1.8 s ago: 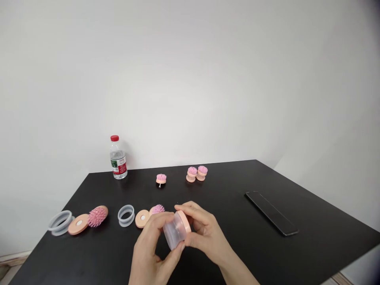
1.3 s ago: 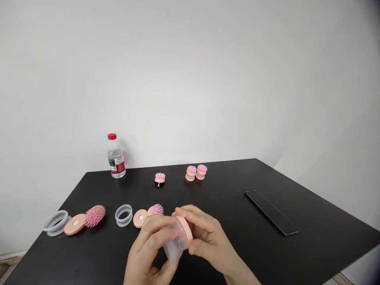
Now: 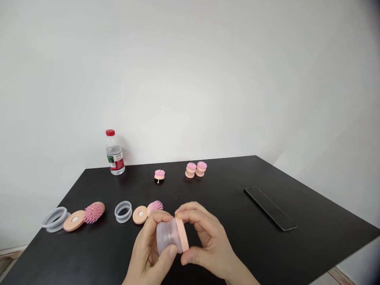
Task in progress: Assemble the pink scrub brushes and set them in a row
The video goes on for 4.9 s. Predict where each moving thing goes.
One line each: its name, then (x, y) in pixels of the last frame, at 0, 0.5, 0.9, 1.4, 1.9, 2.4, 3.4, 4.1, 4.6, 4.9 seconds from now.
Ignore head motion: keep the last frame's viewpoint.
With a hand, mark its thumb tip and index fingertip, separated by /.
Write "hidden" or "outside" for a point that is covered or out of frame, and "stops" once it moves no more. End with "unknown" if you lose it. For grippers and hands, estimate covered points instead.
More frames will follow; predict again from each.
clear plastic brush body: (167, 237) (165, 240) (163, 239) (173, 238) (181, 242) (168, 229) (173, 239) (160, 226) (163, 237) (164, 242)
peach round cap: (182, 235) (179, 240) (174, 239) (185, 232) (193, 238) (180, 224) (177, 256) (148, 232) (154, 241) (154, 246)
pink bristle brush head: (160, 174) (160, 174) (160, 174) (160, 174) (160, 174) (160, 174) (158, 176) (180, 207) (182, 231) (183, 236)
left hand: (175, 240)/(173, 224) (174, 238)/(171, 234) (170, 219)/(171, 238) (183, 246)/(179, 225) (183, 250)/(197, 247) (178, 234)/(173, 214) (184, 261)/(182, 222) (166, 232)/(162, 212) (174, 245)/(170, 219) (175, 249)/(171, 224)
right hand: (182, 269)/(177, 220) (177, 268)/(174, 229) (177, 244)/(168, 239) (181, 251)/(183, 232) (182, 207)/(192, 253) (181, 235)/(171, 214) (155, 176)/(158, 169) (180, 213)/(182, 191) (184, 240)/(180, 211) (186, 249)/(180, 214)

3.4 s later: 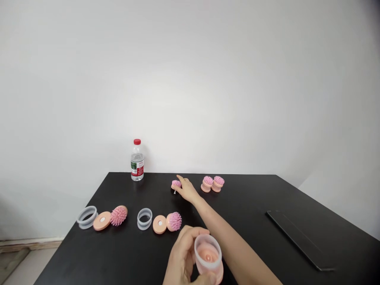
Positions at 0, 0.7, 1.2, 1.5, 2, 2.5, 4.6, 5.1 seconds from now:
clear plastic brush body: (208, 253) (191, 233) (196, 244) (197, 249) (199, 256) (200, 257) (191, 184) (193, 185)
peach round cap: (211, 272) (179, 238) (186, 248) (187, 253) (187, 258) (190, 261) (190, 188) (192, 188)
pink bristle brush head: (176, 185) (212, 221) (221, 244) (224, 248) (227, 260) (226, 254) (192, 179) (194, 179)
left hand: (219, 278)/(210, 237) (198, 244)/(189, 224) (208, 259)/(200, 232) (211, 263)/(202, 237) (215, 270)/(203, 249) (213, 267)/(203, 245) unknown
right hand: (173, 185)/(175, 178) (211, 228)/(209, 205) (220, 256)/(212, 225) (224, 265)/(214, 228) outside/(214, 238) outside/(213, 221) (187, 178)/(188, 173) (170, 237)/(164, 208)

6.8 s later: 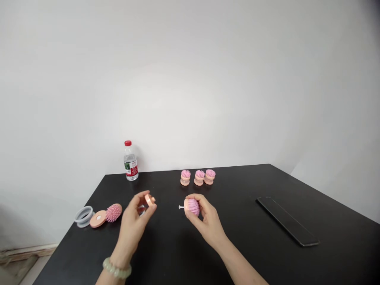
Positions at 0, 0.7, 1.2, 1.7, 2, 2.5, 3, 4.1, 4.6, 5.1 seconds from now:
pink bristle brush head: (191, 207) (185, 213) (177, 221) (177, 218) (177, 216) (176, 211) (176, 211) (176, 211) (176, 211) hidden
peach round cap: (150, 200) (141, 210) (157, 211) (171, 218) (174, 221) (171, 228) (177, 233) (174, 225) (179, 232) (171, 218)
clear plastic brush body: (141, 210) (153, 212) (165, 214) (181, 218) (184, 221) (181, 229) (189, 232) (184, 225) (191, 229) (180, 218)
left hand: (154, 203)/(150, 193) (138, 213)/(142, 203) (163, 211)/(161, 204) (176, 218)/(175, 210) (178, 220)/(178, 211) (174, 221)/(178, 225) (182, 258)/(177, 222) (182, 240)/(178, 214) (185, 245)/(185, 225) (176, 229)/(171, 206)
right hand: (188, 211)/(187, 202) (182, 218)/(180, 209) (177, 229)/(173, 216) (176, 227)/(178, 206) (176, 233)/(180, 208) (179, 234)/(176, 217) (181, 255)/(184, 220) (185, 233)/(179, 218) (193, 215)/(177, 232) (184, 230)/(183, 206)

